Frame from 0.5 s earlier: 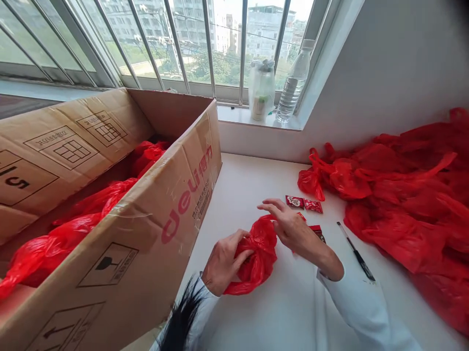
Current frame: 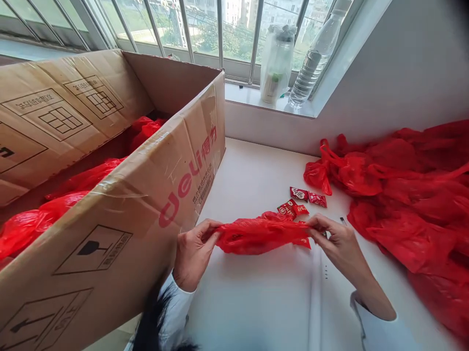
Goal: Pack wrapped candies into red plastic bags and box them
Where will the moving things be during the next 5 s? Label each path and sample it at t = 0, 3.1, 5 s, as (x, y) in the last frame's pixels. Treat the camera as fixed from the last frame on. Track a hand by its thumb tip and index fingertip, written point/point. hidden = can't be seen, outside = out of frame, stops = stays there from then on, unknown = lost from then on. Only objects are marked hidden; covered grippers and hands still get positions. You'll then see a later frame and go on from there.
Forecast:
red plastic bag: (258, 235) (301, 276) (255, 313)
left hand: (222, 231)/(227, 230) (264, 243)/(261, 250) (241, 220)/(277, 223)

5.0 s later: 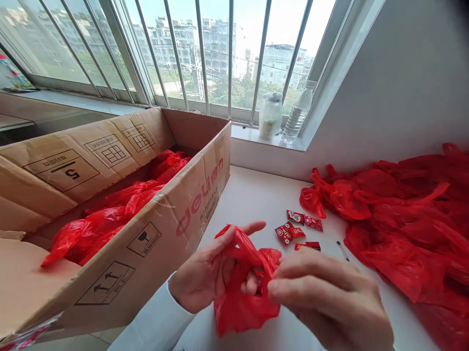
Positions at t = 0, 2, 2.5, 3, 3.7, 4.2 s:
red plastic bag: (312, 200) (312, 200) (312, 200) (316, 192) (252, 294) (252, 268)

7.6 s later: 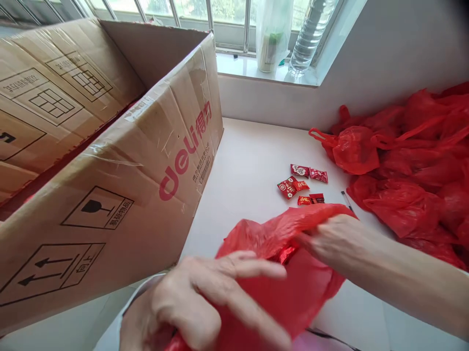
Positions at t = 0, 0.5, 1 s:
red plastic bag: (282, 273) (291, 254) (264, 262)
left hand: outside (296, 261)/(281, 211) (247, 194)/(273, 225)

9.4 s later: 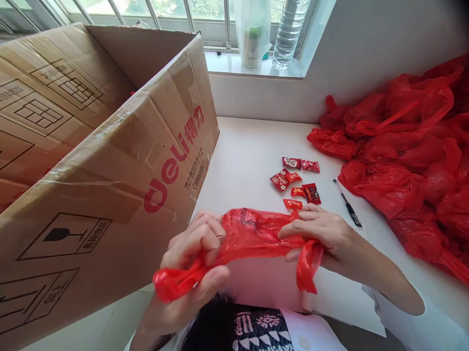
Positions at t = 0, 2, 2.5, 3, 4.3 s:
red plastic bag: (253, 235) (297, 267) (275, 248) (290, 258) (261, 238)
left hand: (228, 256)/(212, 271) (235, 258)/(243, 212) unknown
right hand: (295, 238)/(281, 240) (328, 205)/(328, 190) (360, 236)/(332, 241) (371, 215)/(370, 205) unknown

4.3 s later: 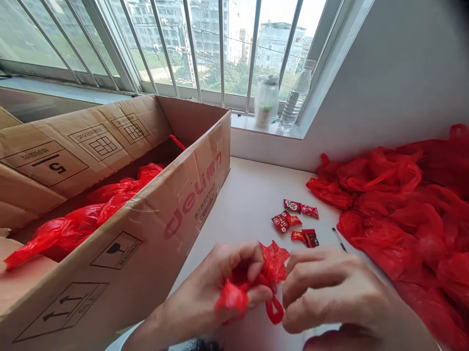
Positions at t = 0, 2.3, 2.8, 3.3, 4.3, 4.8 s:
red plastic bag: (262, 273) (174, 143) stops
red plastic bag: hidden hidden (435, 257) (317, 218) (250, 248) (241, 237)
right hand: outside/(289, 340) (161, 119)/(167, 118) (365, 227)/(371, 221) (333, 215)/(319, 210) (292, 240)/(293, 243) (267, 248)/(270, 252)

